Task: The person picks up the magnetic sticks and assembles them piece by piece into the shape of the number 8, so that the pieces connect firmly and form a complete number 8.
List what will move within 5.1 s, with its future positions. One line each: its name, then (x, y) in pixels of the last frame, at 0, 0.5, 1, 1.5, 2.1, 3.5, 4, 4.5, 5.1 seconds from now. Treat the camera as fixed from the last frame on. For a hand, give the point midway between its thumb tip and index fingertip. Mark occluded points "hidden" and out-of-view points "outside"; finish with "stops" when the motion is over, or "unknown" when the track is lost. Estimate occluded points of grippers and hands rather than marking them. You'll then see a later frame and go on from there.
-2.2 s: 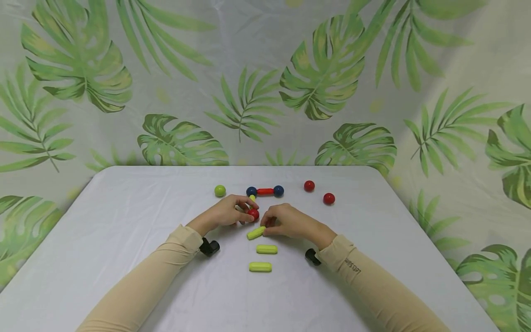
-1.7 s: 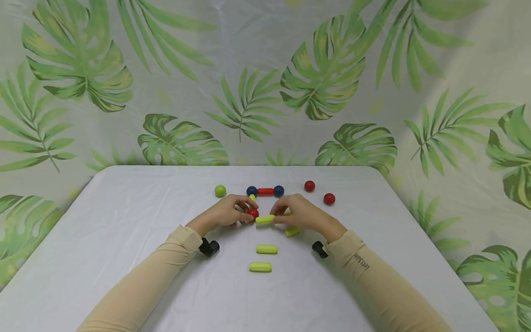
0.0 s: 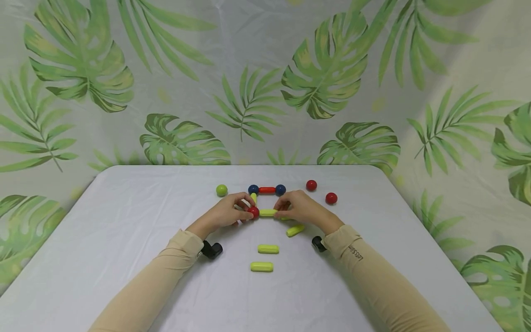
green magnetic ball: (222, 190) (222, 190) (222, 190) (222, 190) (222, 190) (232, 187) (243, 182) (260, 184) (277, 193)
right hand: (279, 214) (277, 209) (273, 190) (248, 178) (231, 181) (234, 187) (245, 181) (261, 184) (278, 193)

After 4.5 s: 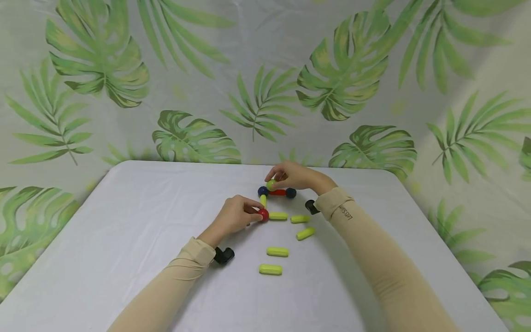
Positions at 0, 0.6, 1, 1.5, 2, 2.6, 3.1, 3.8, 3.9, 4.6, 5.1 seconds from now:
green magnetic ball: (270, 185) (288, 195) (293, 201) (294, 211) stops
yellow-green magnetic stick: (300, 219) (300, 219) (300, 219) (300, 219) (300, 219) (300, 219) (300, 219) (303, 220) (304, 220) (315, 209) (306, 194)
left hand: (267, 212) (266, 211) (266, 210) (267, 210) (268, 209) (266, 197) (267, 200) stops
right hand: (272, 185) (289, 195) (294, 201) (295, 208) (294, 209) (300, 209) (304, 216) (308, 221) (309, 222) (320, 211) (310, 197)

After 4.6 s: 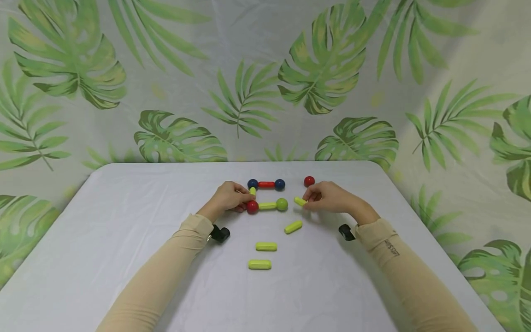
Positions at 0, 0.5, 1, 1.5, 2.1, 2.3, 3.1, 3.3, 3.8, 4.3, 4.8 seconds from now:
yellow-green magnetic stick: (301, 203) (293, 188) (282, 188) (281, 191) stops
right hand: (307, 205) (297, 191) (287, 190) (285, 193) (286, 195) (285, 196) (286, 197) (285, 197) (286, 197) (286, 197) (300, 208)

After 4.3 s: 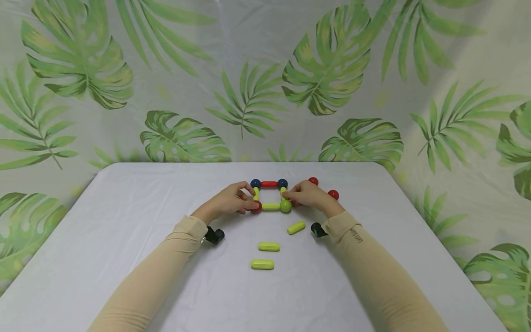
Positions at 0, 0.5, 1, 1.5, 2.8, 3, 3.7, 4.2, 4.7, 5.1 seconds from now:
yellow-green magnetic stick: (296, 227) (296, 227) (296, 227) (296, 227) (272, 219) (267, 220) (258, 218) stops
right hand: (290, 198) (303, 209) (305, 224) (302, 229) (277, 221) (272, 221) (261, 221) stops

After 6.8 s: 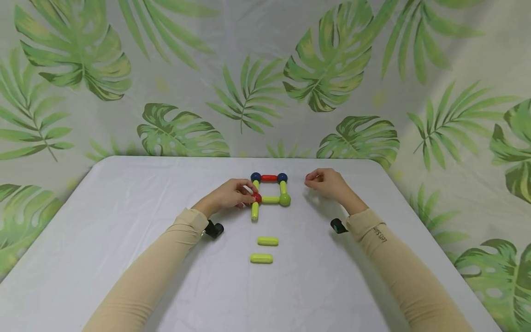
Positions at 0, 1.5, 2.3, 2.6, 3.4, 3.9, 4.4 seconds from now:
red magnetic ball: (311, 178) (309, 179) (299, 180) (291, 186) (267, 208) (261, 215) (258, 218)
right hand: (309, 182) (311, 178) (302, 179) (293, 185) (271, 208) (264, 214) (261, 218)

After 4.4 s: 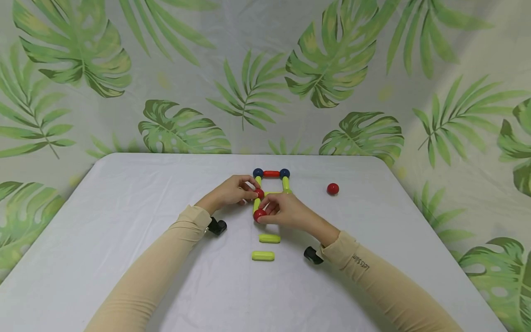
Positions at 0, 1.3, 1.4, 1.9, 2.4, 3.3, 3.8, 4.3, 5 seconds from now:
left hand: (262, 192) (262, 192) (261, 192) (260, 195) (261, 196) (261, 195) (258, 195) (263, 215) (263, 221)
right hand: (263, 216) (257, 219) (257, 219) (258, 221) (260, 221) (263, 221) (272, 227) (275, 236) (282, 233)

